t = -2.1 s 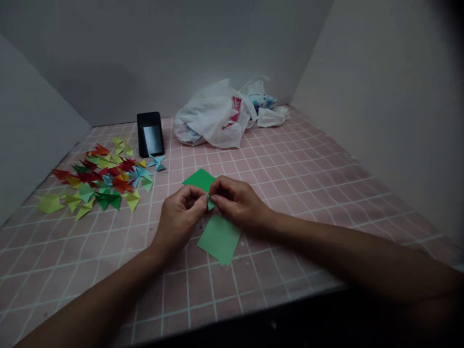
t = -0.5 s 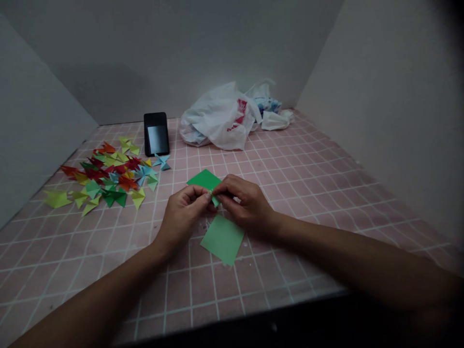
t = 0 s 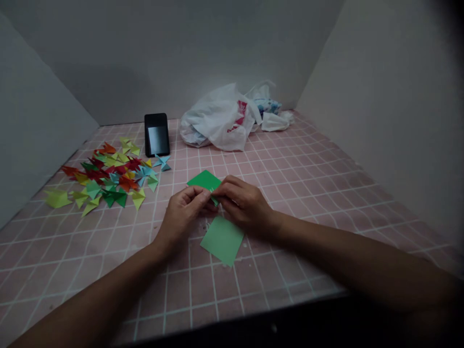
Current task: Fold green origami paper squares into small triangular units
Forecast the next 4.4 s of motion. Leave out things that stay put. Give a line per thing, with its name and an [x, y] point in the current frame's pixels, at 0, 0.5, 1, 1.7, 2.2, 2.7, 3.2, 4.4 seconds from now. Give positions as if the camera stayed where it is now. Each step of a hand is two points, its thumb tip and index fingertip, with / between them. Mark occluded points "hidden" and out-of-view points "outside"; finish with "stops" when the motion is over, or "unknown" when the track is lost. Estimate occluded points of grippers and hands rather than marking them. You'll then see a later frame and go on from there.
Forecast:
right hand: [219, 196]/[212, 202] [216, 198]/[216, 199] stops

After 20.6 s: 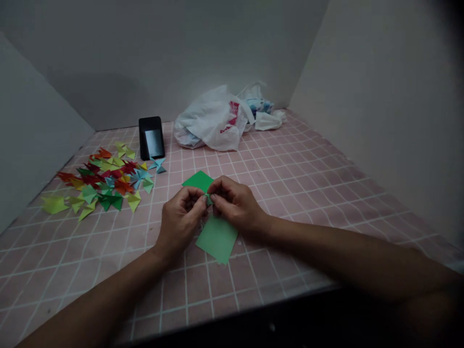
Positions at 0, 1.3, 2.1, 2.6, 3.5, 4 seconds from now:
right hand: [211, 198]/[210, 196] [209, 195]/[213, 193] [209, 198]/[213, 203] stops

